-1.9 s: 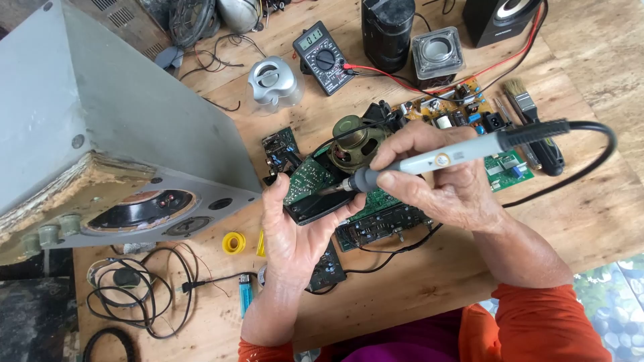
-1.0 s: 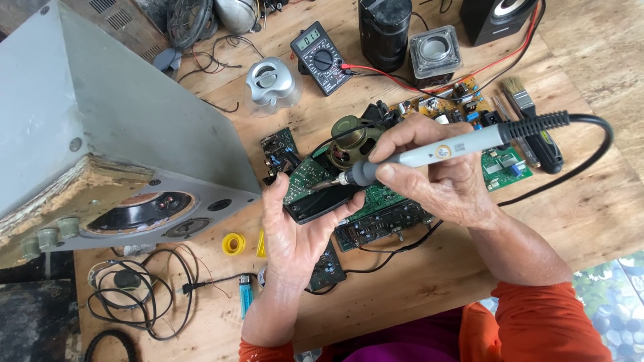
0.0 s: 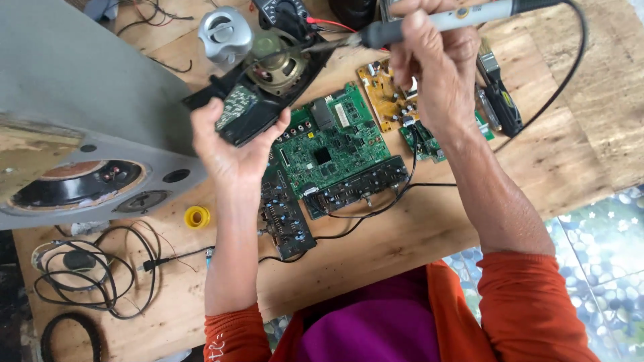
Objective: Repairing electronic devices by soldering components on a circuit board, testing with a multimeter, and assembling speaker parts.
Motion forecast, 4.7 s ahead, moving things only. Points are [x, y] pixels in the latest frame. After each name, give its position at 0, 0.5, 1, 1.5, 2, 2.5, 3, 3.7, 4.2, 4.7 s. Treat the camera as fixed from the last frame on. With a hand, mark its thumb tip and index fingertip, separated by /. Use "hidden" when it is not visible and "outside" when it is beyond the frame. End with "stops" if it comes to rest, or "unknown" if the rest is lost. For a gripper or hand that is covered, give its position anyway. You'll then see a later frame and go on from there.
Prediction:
grey soldering iron: [448, 19] [414, 34] [401, 42] [407, 68] [443, 94] [413, 113] [544, 79] [536, 72] [542, 82] [542, 82]
black speaker panel with driver and circuit board: [262, 85] [303, 75] [308, 72] [312, 69] [315, 66] stops
left hand: [219, 102]/[227, 86] [268, 73]/[272, 71] [275, 79]/[248, 61] [289, 89]/[277, 65] [299, 87]/[275, 49] [315, 81]/[311, 75] [320, 86]/[316, 81] [355, 81]/[341, 60] [347, 65]/[343, 61] [330, 78]/[331, 68]
right hand: [415, 17]/[392, 18] [387, 31]/[386, 24] [373, 39]/[375, 40] [376, 68]/[380, 58] [420, 77]/[412, 76] [388, 94]/[392, 83] [532, 62]/[516, 61] [532, 85]/[519, 80] [415, 65]/[409, 59] [349, 64]/[348, 53]

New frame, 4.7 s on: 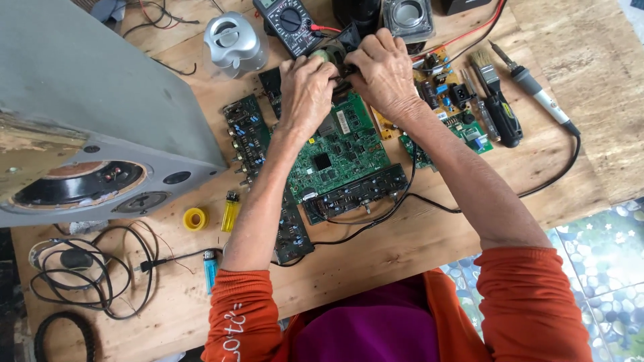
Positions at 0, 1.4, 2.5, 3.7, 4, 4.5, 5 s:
thin black knotted cable: hidden hidden hidden [353, 64] [354, 65] [316, 63] [309, 57]
left hand: [332, 83]/[334, 73] [277, 97]/[285, 81] [317, 84]/[311, 65] [317, 62]/[320, 55] [309, 65]/[316, 55] [317, 67]/[320, 60] [307, 61]/[309, 55]
right hand: [351, 70]/[350, 60] [328, 79]/[330, 65] [364, 69]/[368, 58] [356, 67]/[355, 63] [362, 72]/[357, 69] [353, 68]/[352, 68] [350, 65]/[348, 63]

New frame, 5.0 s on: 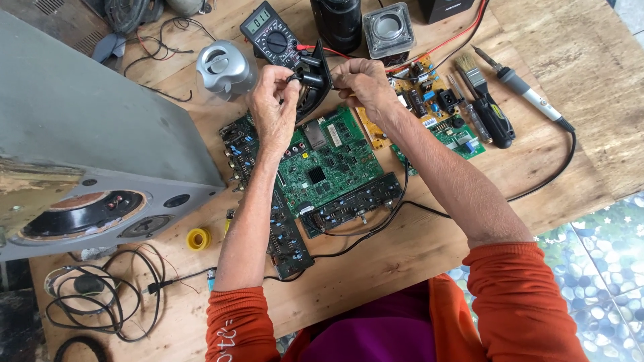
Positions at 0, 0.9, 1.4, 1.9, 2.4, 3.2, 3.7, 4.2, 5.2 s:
black speaker panel with driver and circuit board: [312, 85] [306, 87] [310, 88] [312, 87] [309, 85] [293, 83] [285, 84] [284, 86] [293, 86]
thin black knotted cable: [295, 77] [295, 80] hidden hidden hidden [310, 82] [307, 86] [316, 71] hidden
left hand: [292, 81]/[293, 77] [289, 81]/[291, 84] [301, 83]/[303, 82] [298, 81]/[302, 83] [290, 77]/[294, 77] [311, 99]/[300, 51] [306, 97]/[294, 55] [307, 104]/[292, 59] [311, 103]/[278, 53]
right hand: [337, 81]/[334, 79] [321, 85]/[327, 77] [331, 87]/[332, 78] [333, 87]/[335, 92] [326, 85]/[328, 90] [317, 75]/[318, 83] [312, 79]/[311, 83] [320, 72]/[316, 73] [308, 71]/[313, 84]

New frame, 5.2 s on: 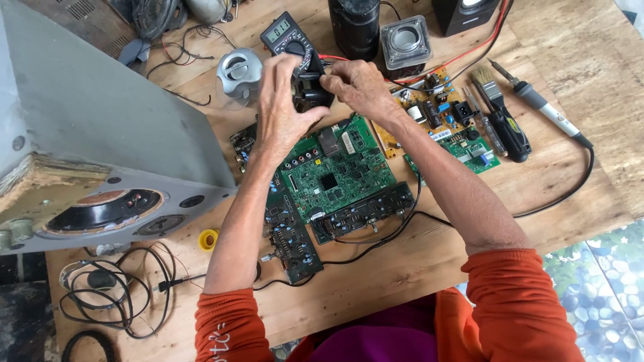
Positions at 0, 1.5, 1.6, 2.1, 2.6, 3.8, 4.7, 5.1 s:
black speaker panel with driver and circuit board: [310, 93] [313, 103] [314, 103] [312, 99] [310, 95] [304, 103] stops
thin black knotted cable: hidden [293, 74] [294, 78] [298, 73] [265, 72] [238, 62] [240, 71] [219, 67]
left hand: [327, 110]/[297, 60] [290, 76]/[290, 67] [294, 81]/[295, 68] [300, 80]/[302, 64] [274, 43]/[274, 50] [216, 32]/[236, 19] [237, 76]/[241, 72] [216, 74]/[204, 78]
right hand: [325, 78]/[329, 91] [360, 85]/[362, 88] [360, 85]/[364, 91] [364, 83]/[365, 87] [367, 81]/[364, 86] [363, 85]/[363, 94] stops

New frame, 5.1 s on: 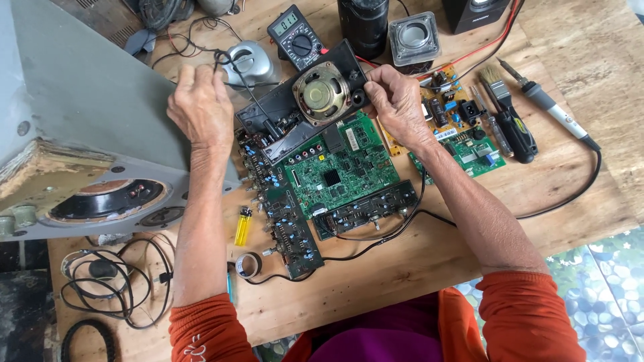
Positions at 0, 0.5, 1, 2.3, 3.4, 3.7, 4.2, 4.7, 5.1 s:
thin black knotted cable: [226, 60] [220, 54] [218, 64] [274, 68] [304, 86] [298, 88] [299, 85] [299, 85] hidden
left hand: [223, 67]/[210, 71] [204, 51]/[200, 58] [152, 56]/[165, 61] [290, 97]/[291, 83] [305, 107]/[305, 103] [295, 100]/[298, 105] [293, 118]/[289, 103] [294, 124]/[281, 92] [292, 208]/[284, 194]
right hand: [368, 82]/[366, 91] [372, 78]/[370, 87] [378, 78]/[376, 88] [361, 79]/[356, 83] [369, 77]/[363, 74] [361, 82]/[357, 80] [364, 86]/[369, 79] [359, 73]/[377, 77] [506, 101]/[488, 101]

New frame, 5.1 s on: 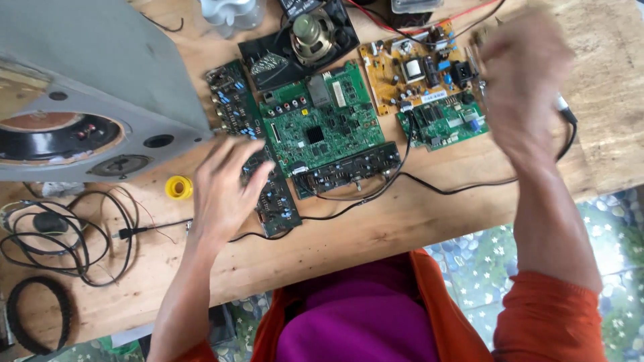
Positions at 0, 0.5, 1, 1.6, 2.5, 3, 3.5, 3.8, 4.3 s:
clear-handled tester screwdriver: [479, 70] [479, 70] [479, 70] [479, 70] [480, 82] [401, 191] [332, 210] [315, 198] [315, 11]
left hand: [271, 160]/[262, 145] [271, 203]/[263, 193] [280, 191]/[275, 180] [266, 183]/[260, 174] [244, 200]/[237, 193] [346, 176]/[341, 166] [329, 185]/[330, 175] [329, 178]/[320, 167] [247, 112]/[236, 94]
right hand: [505, 58]/[487, 56] [593, 174]/[583, 176] [549, 106]/[550, 100] [502, 110]/[512, 91] [488, 100]/[501, 92] [391, 189]/[391, 174] [326, 233]/[326, 219] [291, 213]/[306, 204] [320, 11]/[319, 4]

